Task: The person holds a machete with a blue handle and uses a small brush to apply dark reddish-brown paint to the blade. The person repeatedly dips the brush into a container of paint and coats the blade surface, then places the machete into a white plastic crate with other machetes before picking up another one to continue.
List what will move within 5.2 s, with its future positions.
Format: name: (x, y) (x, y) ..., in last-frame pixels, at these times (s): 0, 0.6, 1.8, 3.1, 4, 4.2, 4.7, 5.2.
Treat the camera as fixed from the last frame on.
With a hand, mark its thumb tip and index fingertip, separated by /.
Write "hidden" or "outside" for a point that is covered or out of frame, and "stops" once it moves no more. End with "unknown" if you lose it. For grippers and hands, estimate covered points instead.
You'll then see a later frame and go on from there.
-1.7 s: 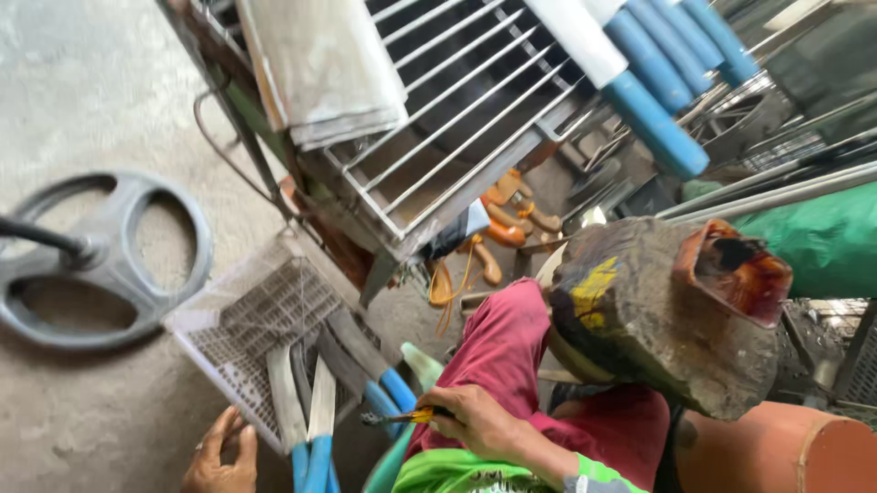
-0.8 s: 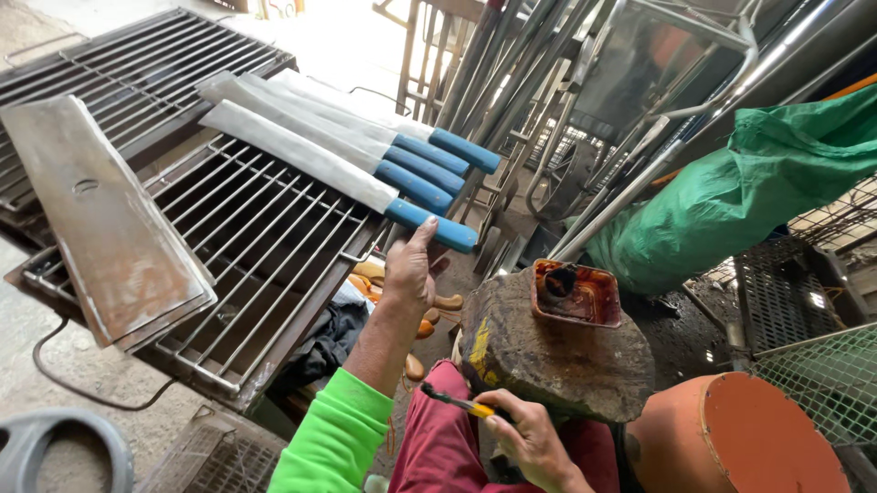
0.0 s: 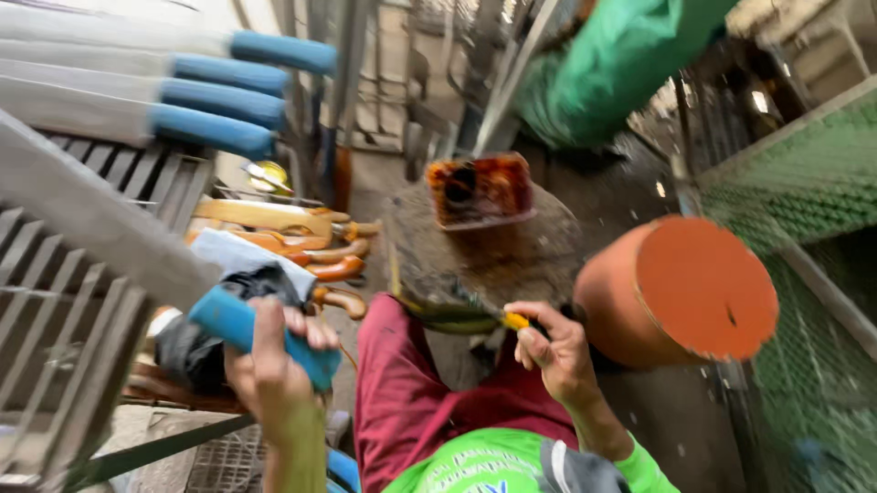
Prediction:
machete with blue handle: (116, 240) (501, 292) (458, 296) (445, 294) (433, 295) (432, 295) (427, 293) (425, 296)
small brush with yellow handle: (507, 318) (630, 323) (448, 188) (467, 190) (479, 314) (472, 318) (459, 316) (427, 333)
left hand: (267, 312)/(282, 328) (440, 426)/(439, 393) (414, 371)/(418, 374) (375, 349)/(364, 340) (326, 349)/(328, 345) stops
right hand: (527, 331)/(510, 312) (650, 339)/(634, 312) (450, 193)/(442, 182) (480, 190)/(472, 178) (494, 328)/(485, 309) (490, 329)/(483, 309) (470, 328)/(465, 308) (441, 343)/(432, 323)

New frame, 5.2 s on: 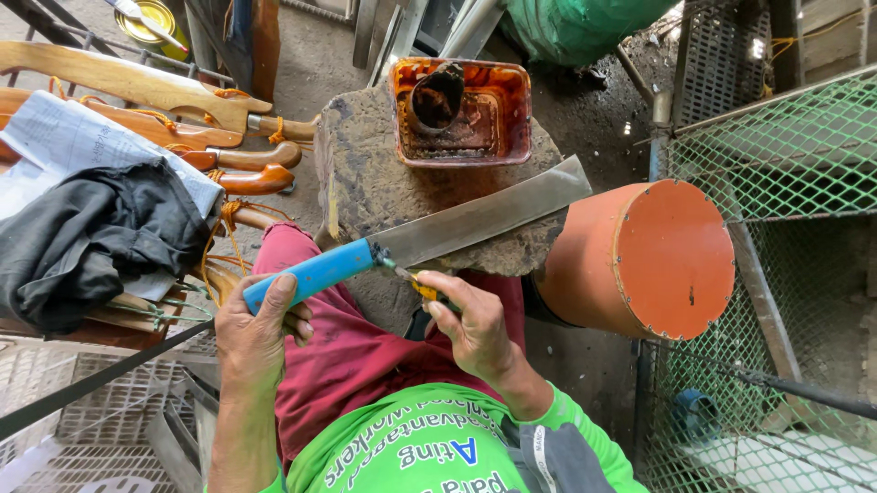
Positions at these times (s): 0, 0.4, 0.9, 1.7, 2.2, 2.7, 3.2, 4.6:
machete with blue handle: (419, 238) (416, 234) (415, 237) (421, 234) (415, 238) (385, 252) (372, 251) (368, 246)
small brush with yellow handle: (415, 282) (449, 291) (518, 250) (414, 262) (549, 224) (564, 223) (551, 217) (557, 225)
left hand: (285, 277)/(287, 281) (281, 277)/(283, 281) (279, 276)/(281, 280) (286, 275)/(286, 277) (282, 277)/(280, 279) (243, 294)/(242, 301) (223, 294)/(238, 303) (231, 283)/(245, 298)
right hand: (430, 297)/(423, 272) (462, 310)/(458, 284) (534, 264)/(527, 243) (431, 278)/(430, 253) (562, 242)/(558, 218) (571, 241)/(565, 216) (561, 232)/(558, 212) (574, 241)/(579, 220)

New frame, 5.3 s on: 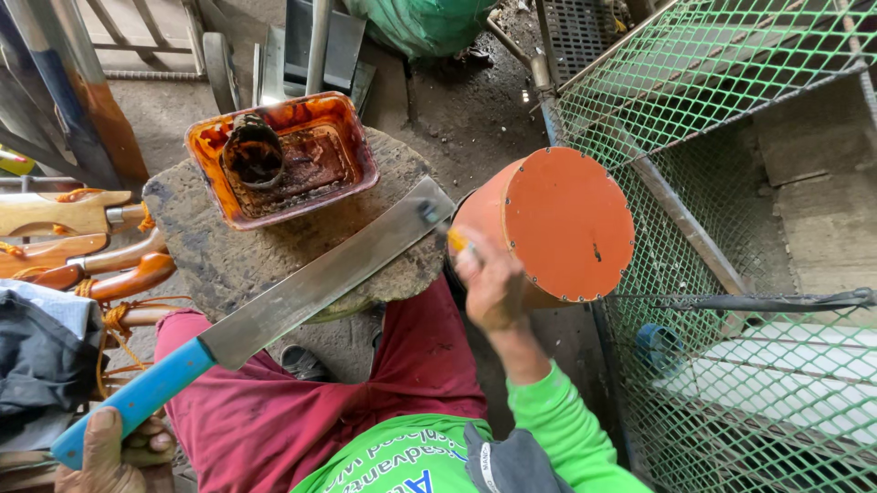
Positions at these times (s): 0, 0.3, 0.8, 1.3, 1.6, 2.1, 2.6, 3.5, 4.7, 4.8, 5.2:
small brush with yellow handle: (452, 236) (464, 228) (478, 223) (419, 274) (465, 237) (423, 267) (393, 290) (362, 312) (431, 218) (400, 235) (435, 218)
left hand: (102, 413)/(128, 417) (99, 414)/(124, 416) (95, 411)/(122, 415) (96, 408)/(122, 417) (99, 405)/(117, 420) (96, 410)/(117, 421) (94, 410)/(113, 416) (94, 413)/(110, 414) (100, 416)/(115, 413) (103, 412)/(118, 412) (102, 414)/(127, 415)
right hand: (467, 246)/(462, 224) (477, 242)/(475, 220) (485, 244)/(481, 223) (439, 286)/(431, 266) (476, 252)/(471, 232) (441, 280)/(433, 259) (412, 307)/(403, 287) (383, 322)/(371, 299) (438, 229)/(429, 209) (421, 244)/(405, 220) (450, 227)/(441, 203)

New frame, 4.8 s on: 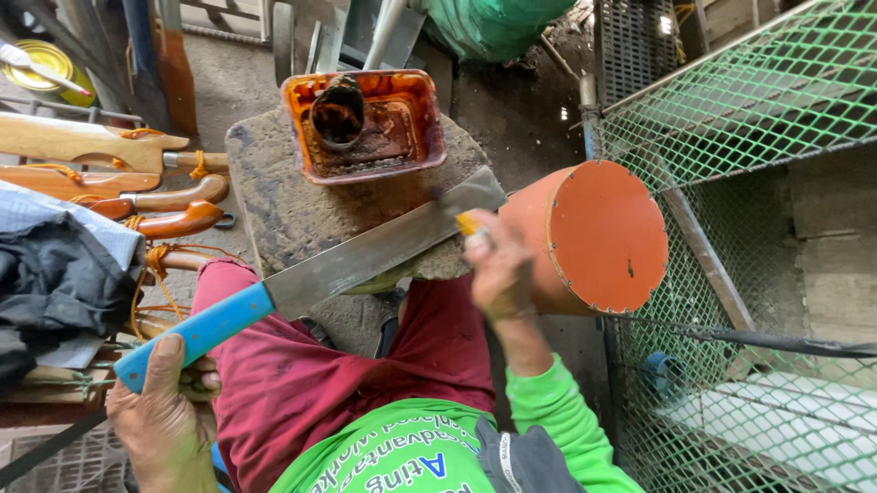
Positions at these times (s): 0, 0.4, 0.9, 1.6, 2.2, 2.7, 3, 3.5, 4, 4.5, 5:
small brush with yellow handle: (463, 222) (497, 211) (512, 195) (495, 231) (499, 228) (469, 227) (498, 214) (412, 260) (295, 321) (326, 358) (366, 321)
right hand: (482, 234)/(470, 209) (510, 222)/(504, 198) (528, 201)/(528, 181) (513, 244)/(512, 220) (511, 243)/(508, 221) (485, 245)/(480, 222) (508, 226)/(504, 206) (429, 273)/(417, 249) (318, 338)/(300, 310) (349, 371)/(329, 349) (389, 335)/(372, 313)

